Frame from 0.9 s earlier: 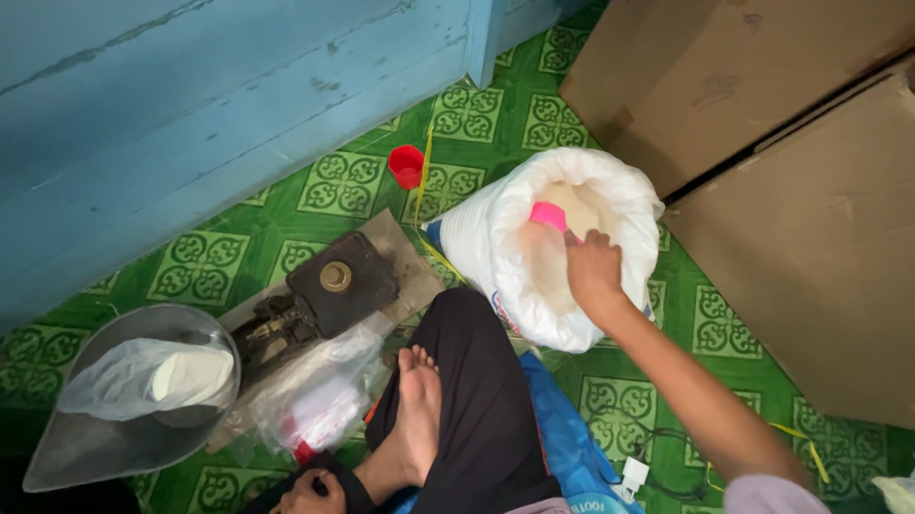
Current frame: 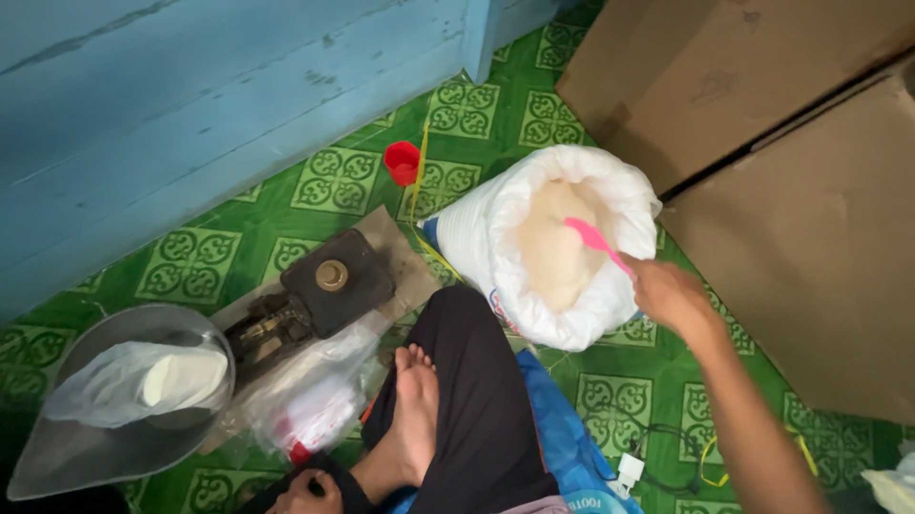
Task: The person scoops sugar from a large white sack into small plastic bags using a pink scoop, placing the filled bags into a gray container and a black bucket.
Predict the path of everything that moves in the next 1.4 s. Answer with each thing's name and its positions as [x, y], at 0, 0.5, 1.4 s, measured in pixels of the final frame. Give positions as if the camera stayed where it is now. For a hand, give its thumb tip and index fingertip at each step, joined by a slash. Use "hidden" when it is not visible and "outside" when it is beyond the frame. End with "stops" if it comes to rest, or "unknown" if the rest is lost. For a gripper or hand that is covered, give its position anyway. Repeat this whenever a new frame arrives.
right hand: [642, 277]/[613, 250] [618, 277]/[597, 253] [624, 309]/[611, 268]

